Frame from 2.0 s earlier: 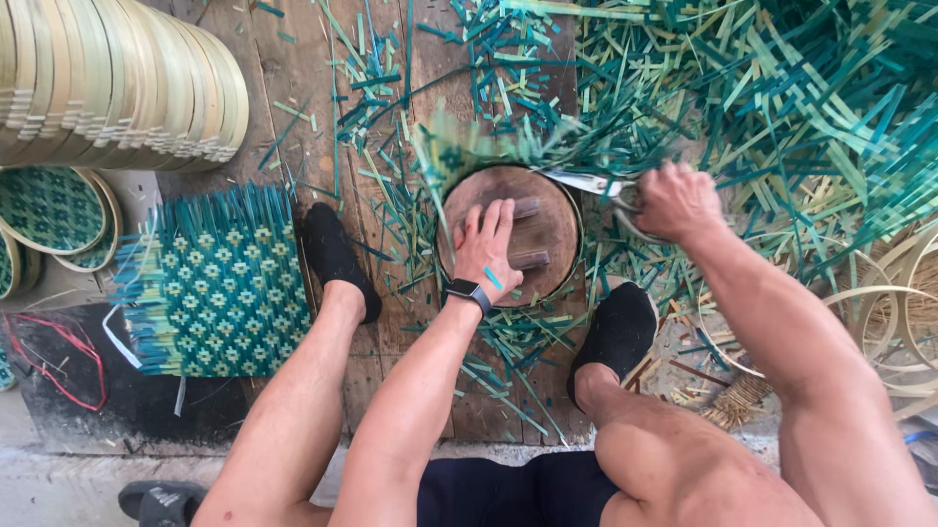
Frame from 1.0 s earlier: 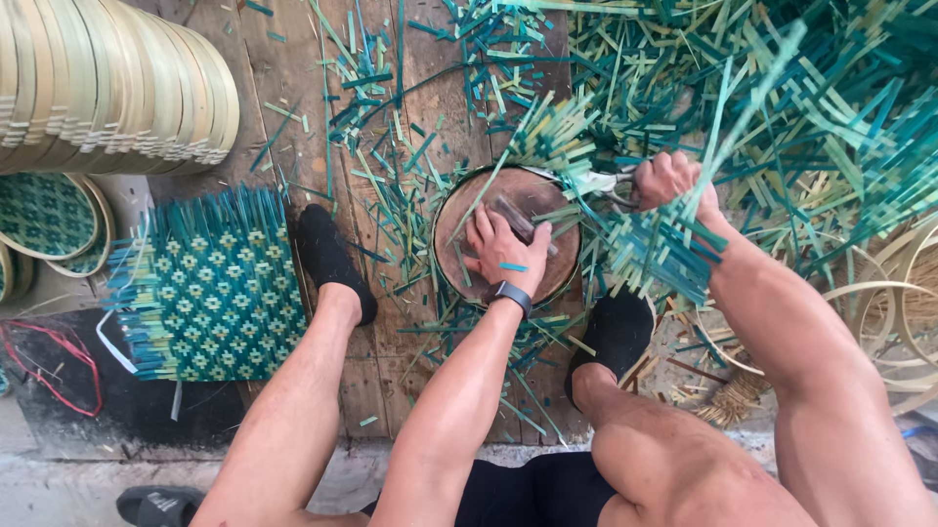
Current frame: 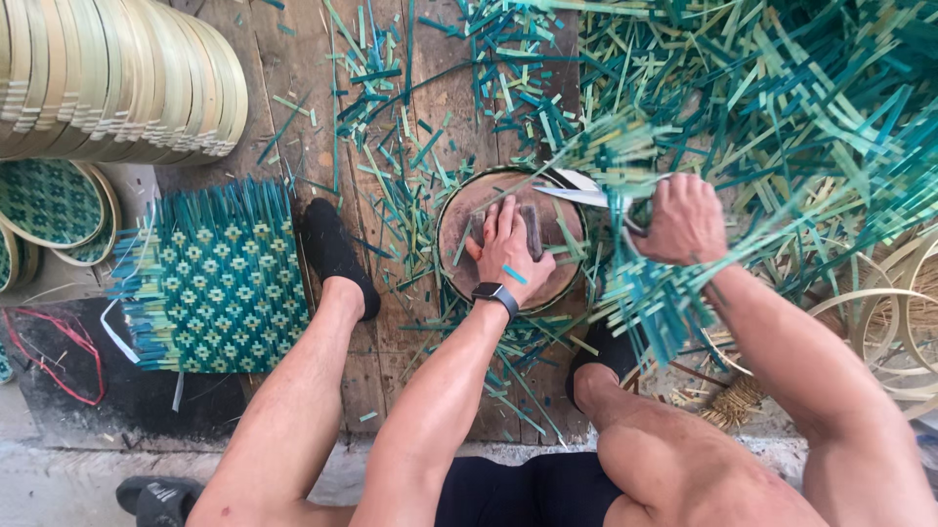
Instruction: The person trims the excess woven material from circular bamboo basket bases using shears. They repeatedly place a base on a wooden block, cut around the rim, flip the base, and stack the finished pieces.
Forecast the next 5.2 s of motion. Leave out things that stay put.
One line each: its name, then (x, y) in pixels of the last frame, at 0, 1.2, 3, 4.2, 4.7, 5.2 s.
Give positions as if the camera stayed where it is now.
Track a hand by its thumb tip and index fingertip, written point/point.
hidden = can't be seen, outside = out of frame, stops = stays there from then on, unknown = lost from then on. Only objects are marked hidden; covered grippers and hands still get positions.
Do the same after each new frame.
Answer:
metal shears: (607, 199) hidden (741, 226) stops
round wooden block with handles: (510, 240) (513, 246) (514, 255) (513, 235) (527, 214) (537, 223)
round woven basket base: (510, 240) (513, 245) (520, 254) (521, 237) (532, 214) (538, 224)
left hand: (550, 258)/(523, 212) (548, 265)/(529, 222) (545, 191)/(545, 180) (463, 195)/(451, 195) (496, 275)/(494, 274) (485, 255)/(478, 249)
right hand: (623, 227)/(672, 199) (852, 90)/(867, 86) (828, 113)/(825, 109) (596, 251)/(607, 249) (600, 247)/(605, 245) (583, 252)/(631, 218)

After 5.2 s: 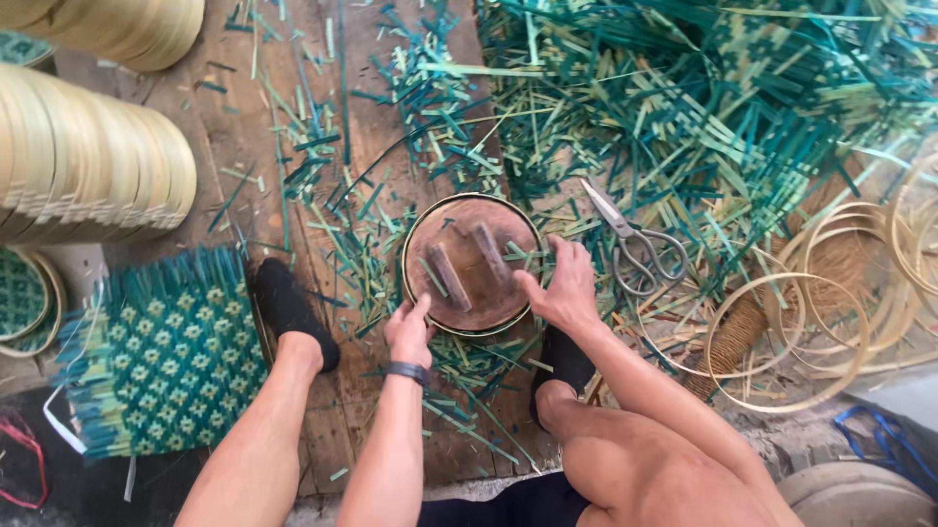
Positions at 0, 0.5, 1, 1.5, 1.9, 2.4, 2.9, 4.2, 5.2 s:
round wooden block with handles: (472, 265) (499, 255) (575, 266) (528, 273) (474, 264) (487, 260) (472, 254) hidden hidden
round woven basket base: (472, 265) (485, 236) (422, 279) hidden hidden hidden hidden hidden hidden
teal patterned woven mat: (164, 356) (164, 356) (164, 356) (164, 356) (164, 356) (165, 390) outside (477, 243) (484, 222)
thin bamboo hoop: (787, 343) (787, 343) (787, 343) (787, 343) (787, 343) (787, 343) (787, 343) (787, 343) (858, 308)
left hand: (429, 302)/(422, 298) (447, 281)/(428, 249) (376, 307)/(383, 317) (468, 260)/(471, 265) (318, 292)/(305, 281) (278, 362)/(266, 364) (31, 448)/(25, 433) (393, 277)/(378, 272) (476, 217)/(463, 191)
right hand: (514, 282)/(548, 246) (485, 273)/(507, 235) (597, 280)/(583, 244) (571, 269)/(541, 262) (531, 279)/(523, 283) (549, 285)/(543, 303) (554, 271)/(546, 279) (730, 308)/(736, 302) outside

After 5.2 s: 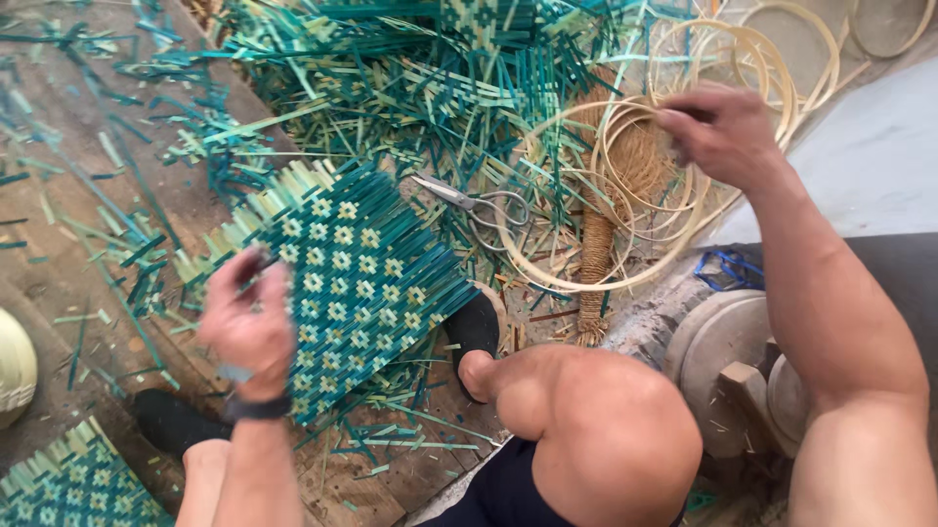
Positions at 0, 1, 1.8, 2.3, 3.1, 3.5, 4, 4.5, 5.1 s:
thin bamboo hoop: (601, 196) (379, 350) (406, 399) (225, 308) (258, 311) (313, 293) (306, 300) (311, 303) (308, 309)
left hand: (279, 279)/(253, 262) (219, 330)/(263, 314) (197, 340)/(274, 376) (98, 357)/(151, 364) (158, 362)/(180, 350) (265, 340)/(257, 339) (255, 345)/(252, 345) (271, 351)/(252, 347) (268, 358)/(260, 356)
right hand: (661, 121)/(657, 119) (273, 338)/(251, 315) (287, 383)/(270, 372) (313, 180)/(307, 211) (336, 249)/(332, 225) (372, 241)/(370, 226) (360, 250)/(365, 239) (356, 249)/(362, 238) (351, 252)/(355, 243)

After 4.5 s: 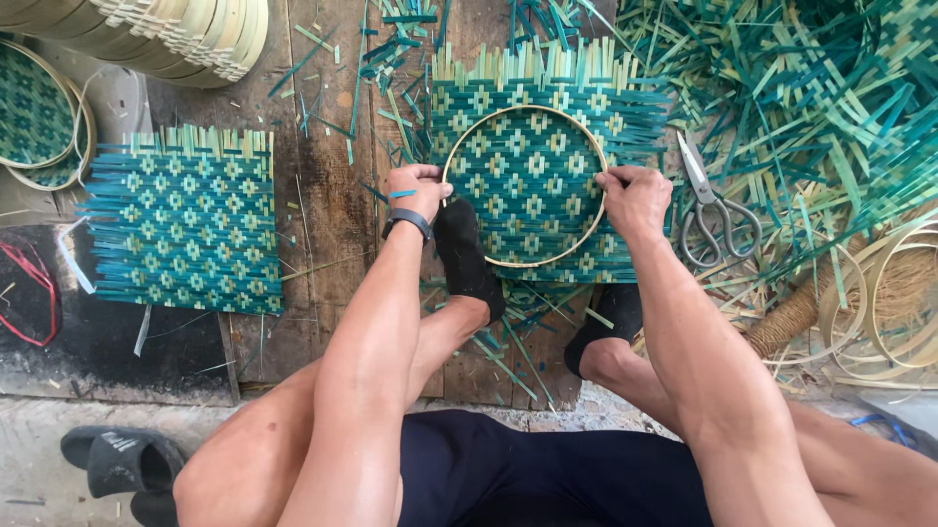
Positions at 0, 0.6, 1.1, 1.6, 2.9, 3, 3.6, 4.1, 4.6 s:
teal patterned woven mat: (536, 165) (536, 165) (536, 165) (536, 165) (545, 201) (536, 206) (526, 223) (535, 230) (526, 232)
thin bamboo hoop: (525, 186) (520, 190) (521, 179) (517, 187) (529, 222) (525, 228) stops
left hand: (449, 190)/(436, 172) (444, 194)/(437, 185) (448, 185)/(437, 175) (443, 184)/(435, 176) (527, 133)/(526, 128) (525, 139)/(526, 134) (524, 138)/(517, 144) (529, 140)/(520, 145) (529, 137)/(518, 131)
right hand: (600, 176)/(612, 171) (597, 176)/(606, 171) (596, 169)/(605, 166) (605, 184)/(616, 177) (487, 287)/(497, 248) (510, 240)/(519, 207) (583, 165)/(611, 165) (597, 158)/(610, 172) (565, 136)/(570, 157)

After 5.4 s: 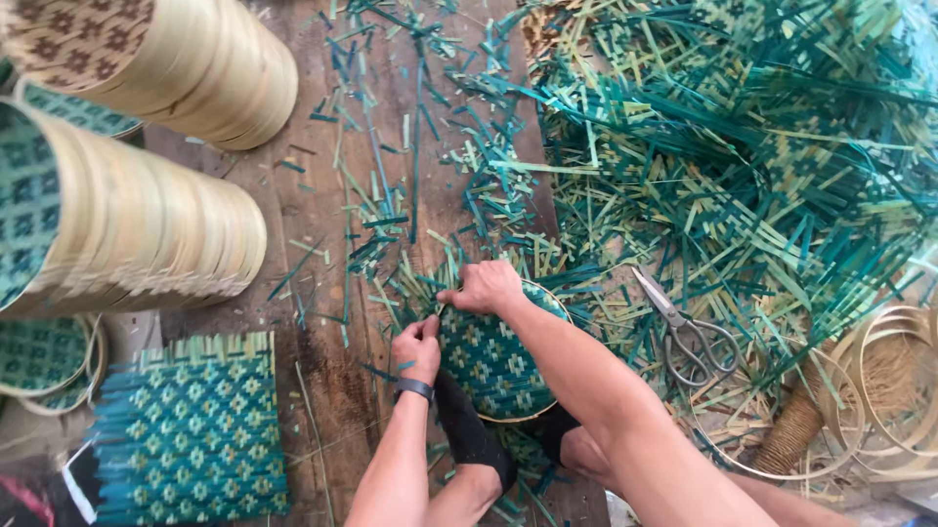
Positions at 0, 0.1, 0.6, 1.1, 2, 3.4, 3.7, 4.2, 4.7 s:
metal shears: (679, 324) (679, 324) (679, 324) (679, 324) (679, 324) (679, 324) (685, 338) (688, 391) (619, 333)
round wooden block with handles: hidden hidden hidden hidden hidden (570, 360) (537, 343) (535, 333) (537, 349)
teal patterned woven mat: (498, 351) (501, 349) (499, 337) (499, 311) (552, 309) (608, 281) (539, 344) (540, 337) (537, 358)
thin bamboo hoop: (501, 351) (505, 346) (505, 334) (500, 312) (553, 310) hidden (537, 343) (535, 333) (537, 349)
left hand: (434, 317)/(430, 320) (436, 316)/(430, 317) (430, 326)/(428, 332) (431, 327)/(418, 323) (440, 345)/(459, 335) (461, 349)/(443, 337) (555, 329)/(502, 320) (560, 342)/(500, 305) (558, 374)/(521, 311)
right hand: (441, 299)/(473, 289) (438, 298)/(456, 275) (423, 307)/(462, 290) (578, 307)/(600, 286) (645, 304)/(642, 313) (556, 378)/(581, 320) (690, 354)/(709, 342) (682, 406)/(700, 396) (629, 355)/(652, 336)

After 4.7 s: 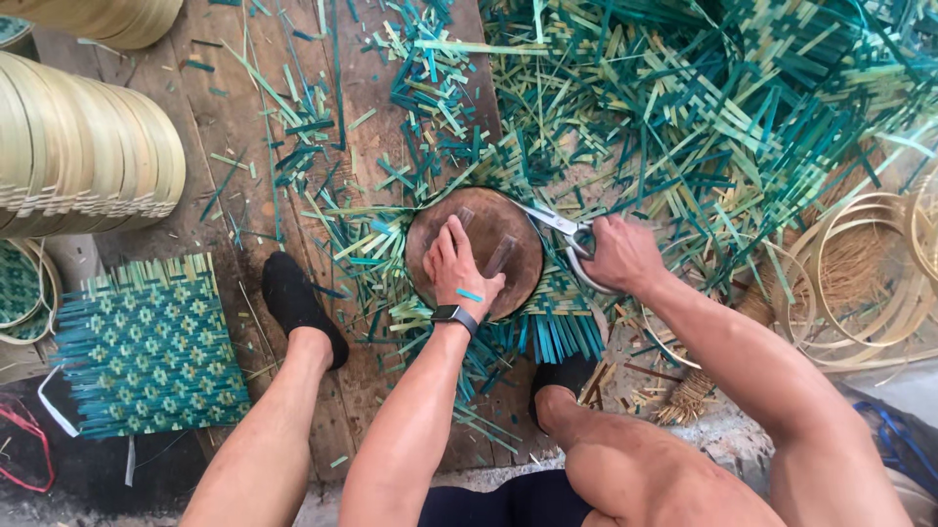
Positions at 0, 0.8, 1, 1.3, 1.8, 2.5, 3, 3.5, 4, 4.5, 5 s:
metal shears: (569, 230) (540, 209) (558, 217) (558, 206) (564, 211) (538, 192) (539, 220) (543, 211) (550, 211) (552, 207) hidden
round wooden block with handles: (473, 255) (469, 262) (467, 264) (466, 264) (461, 267) (459, 265) (467, 274) (460, 275) (458, 265) stops
teal patterned woven mat: (473, 263) (469, 270) (467, 270) (464, 270) (456, 270) (454, 268) (463, 274) (459, 273) (458, 265) stops
thin bamboo hoop: (473, 255) (469, 262) (467, 264) (466, 264) (461, 267) (459, 265) (467, 274) (460, 275) (458, 265) stops
left hand: (501, 278)/(451, 216) (480, 294)/(465, 218) (473, 300)/(476, 224) (462, 300)/(488, 234) (498, 279)/(451, 234) (503, 280)/(453, 232) (504, 299)/(475, 239) (484, 313)/(487, 248) (478, 295)/(460, 247) (503, 293)/(451, 236) (488, 309)/(471, 242)
right hand: (575, 250)/(602, 229) (564, 223)/(585, 195) (586, 222)/(598, 192) (573, 221)/(591, 197) (581, 219)/(598, 199) (560, 226)/(587, 190) (573, 226)/(582, 207) (564, 213)/(576, 198) (574, 217)/(583, 196) (582, 207)/(589, 190) (597, 197)/(594, 184)

